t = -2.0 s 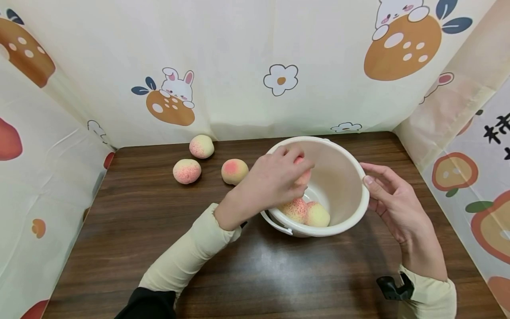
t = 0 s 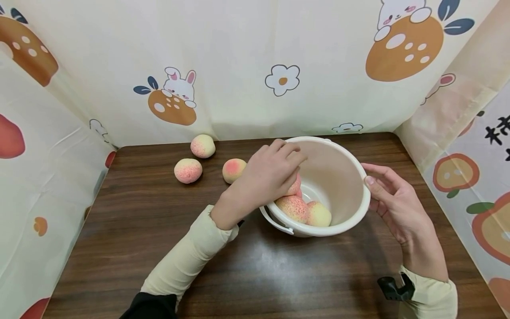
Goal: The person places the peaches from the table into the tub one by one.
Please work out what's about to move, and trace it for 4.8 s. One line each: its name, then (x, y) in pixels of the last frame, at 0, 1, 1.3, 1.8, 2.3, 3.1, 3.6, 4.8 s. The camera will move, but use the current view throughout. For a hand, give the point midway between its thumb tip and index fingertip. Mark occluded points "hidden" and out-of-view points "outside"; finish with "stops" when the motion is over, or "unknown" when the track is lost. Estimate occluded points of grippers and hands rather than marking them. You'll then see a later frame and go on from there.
yellow peach with red blush: (235, 171) hidden hidden (236, 169) (237, 170) (237, 170) (237, 169) (249, 147)
left hand: (300, 164) (261, 153) (255, 157) (245, 165) (246, 168) (246, 170) (245, 169) (259, 145)

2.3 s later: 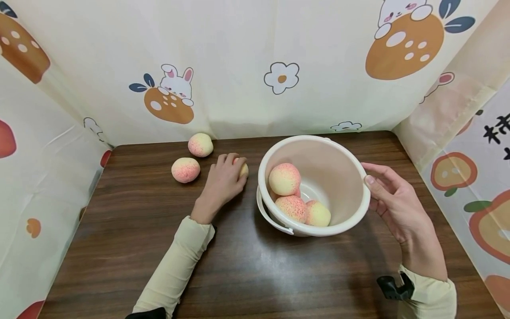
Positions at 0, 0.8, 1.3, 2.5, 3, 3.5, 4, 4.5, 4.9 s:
yellow peach with red blush: (235, 169) (235, 170) (235, 168) (248, 146) (272, 148) (307, 165) (325, 180) (324, 194) (324, 193)
left hand: (245, 167) (245, 169) (244, 168) (258, 144) (285, 148) (319, 168) (337, 188) (337, 200) (334, 199)

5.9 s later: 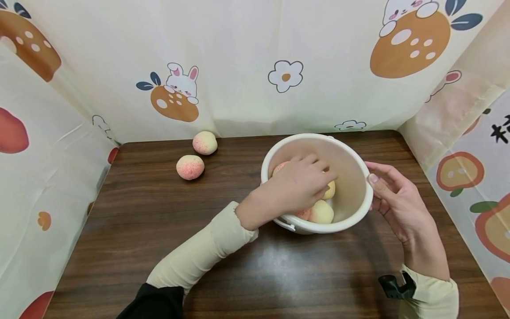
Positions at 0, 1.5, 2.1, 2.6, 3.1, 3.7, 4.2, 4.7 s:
left hand: (328, 184) (260, 143) (235, 145) (216, 149) (201, 155) (199, 159) (199, 159) (202, 162)

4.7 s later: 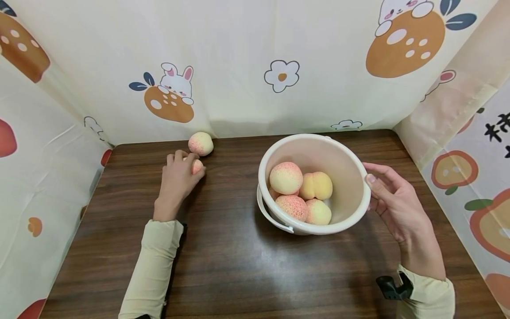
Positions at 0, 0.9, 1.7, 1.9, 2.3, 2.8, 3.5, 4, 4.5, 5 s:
oval pink speckled peach: (190, 167) (196, 165) (211, 157) (217, 157) (236, 157) (262, 160) (302, 176) (325, 193) (325, 201) (327, 205)
left hand: (198, 163) (204, 161) (223, 153) (230, 153) (249, 153) (276, 158) (317, 177) (337, 197) (336, 203) (335, 210)

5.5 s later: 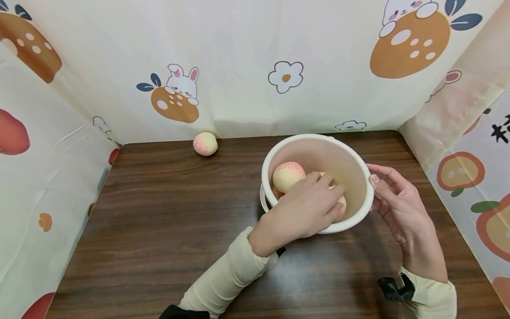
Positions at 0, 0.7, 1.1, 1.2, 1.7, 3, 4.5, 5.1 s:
left hand: (338, 205) (329, 187) (313, 168) (307, 162) (280, 145) (232, 129) (214, 138) (215, 138)

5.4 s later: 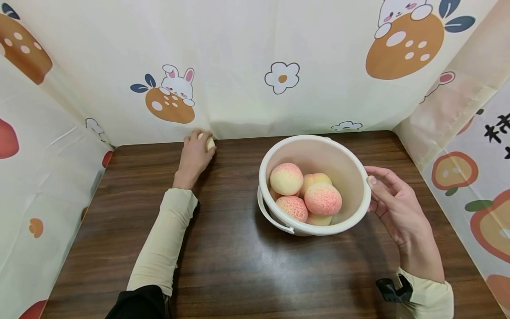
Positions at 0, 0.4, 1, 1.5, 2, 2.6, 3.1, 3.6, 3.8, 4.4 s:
pale yellow peach with pink speckles: (203, 142) (204, 142) (210, 140) (215, 138) (218, 137) (228, 137) (243, 137) (267, 139) (277, 140) (307, 151)
left hand: (212, 140) (213, 142) (218, 138) (224, 136) (227, 135) (238, 134) (254, 135) (279, 139) (288, 143) (320, 155)

